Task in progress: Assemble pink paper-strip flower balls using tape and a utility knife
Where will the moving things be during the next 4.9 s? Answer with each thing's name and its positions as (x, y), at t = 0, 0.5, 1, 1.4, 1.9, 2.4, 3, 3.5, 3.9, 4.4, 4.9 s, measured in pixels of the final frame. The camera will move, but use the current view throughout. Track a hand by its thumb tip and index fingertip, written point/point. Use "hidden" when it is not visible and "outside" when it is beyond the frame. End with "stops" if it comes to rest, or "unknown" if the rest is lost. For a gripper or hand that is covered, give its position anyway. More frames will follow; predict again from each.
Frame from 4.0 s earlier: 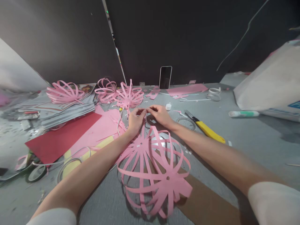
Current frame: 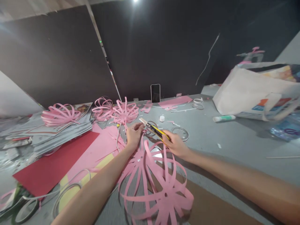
pink paper-strip flower ball: (155, 181) (157, 182) (157, 184) (155, 187) (158, 186) (158, 186) (158, 186) (157, 186) (157, 187) (157, 184) (159, 183)
yellow and black utility knife: (158, 131) (157, 132) (157, 132) (156, 134) (156, 135) (156, 135) (156, 135) (159, 131) (159, 130) (158, 131) (158, 141)
right hand: (161, 135)/(161, 140) (161, 135)/(160, 138) (160, 137)/(156, 133) (160, 142)/(155, 131) (160, 143)/(155, 131) (160, 144)/(154, 132) (160, 144)/(154, 132) (162, 136)/(158, 128) (163, 134)/(160, 126) (162, 134)/(158, 130) (146, 128)/(145, 126)

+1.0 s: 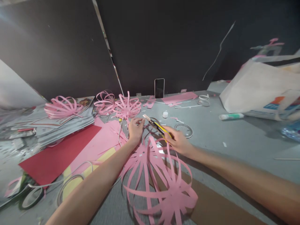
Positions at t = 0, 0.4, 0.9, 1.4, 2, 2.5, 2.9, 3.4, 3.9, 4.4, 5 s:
yellow and black utility knife: (160, 128) (159, 129) (159, 130) (159, 131) (159, 131) (163, 126) (163, 126) (161, 127) (161, 137) stops
left hand: (144, 119)/(144, 121) (146, 120)/(146, 121) (145, 120)/(146, 121) (144, 119)/(144, 120) (145, 120)/(145, 120) (146, 119)/(147, 120) (145, 119)/(146, 120) (148, 120)/(148, 122) (149, 121)/(150, 123) stops
right hand: (164, 133)/(159, 129) (163, 138)/(158, 126) (163, 138)/(158, 127) (162, 139)/(157, 127) (163, 139)/(157, 127) (165, 132)/(161, 123) (166, 130)/(163, 122) (166, 129)/(161, 125) (149, 123)/(148, 121) (152, 122)/(153, 122) (152, 122)/(153, 123)

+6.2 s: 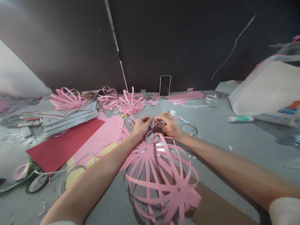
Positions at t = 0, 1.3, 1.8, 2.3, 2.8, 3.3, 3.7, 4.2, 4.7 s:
right hand: (156, 122)/(155, 123) (154, 123)/(153, 119) (151, 129)/(152, 120) (159, 119)/(157, 117) (156, 121)/(155, 119) (156, 120)/(155, 121) (157, 118)/(155, 119) stops

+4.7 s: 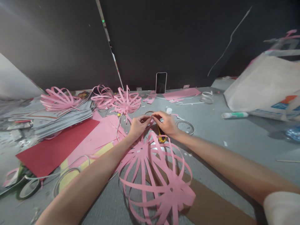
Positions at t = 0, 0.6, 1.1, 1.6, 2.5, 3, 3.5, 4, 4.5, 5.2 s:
left hand: (152, 119)/(152, 118) (151, 117)/(151, 118) (138, 112)/(141, 111) (148, 115)/(148, 116) (151, 118)/(153, 118) (151, 118)/(153, 119) stops

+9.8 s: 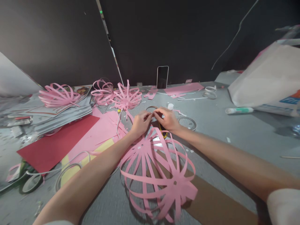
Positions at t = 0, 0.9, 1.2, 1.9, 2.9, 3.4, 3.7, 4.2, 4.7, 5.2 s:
left hand: (152, 115)/(154, 118) (152, 115)/(154, 117) (153, 114)/(154, 117) (151, 112)/(153, 114) (138, 106)/(141, 108) (148, 110)/(150, 111) (149, 111)/(151, 115) (133, 106)/(137, 107) (143, 110)/(146, 110) (147, 112)/(149, 111)
right hand: (153, 114)/(153, 115) (154, 112)/(154, 114) (156, 109)/(157, 111) (166, 104)/(166, 109) (167, 103)/(165, 105) (153, 119)/(148, 118) (151, 123)/(144, 119) (154, 115)/(152, 114) stops

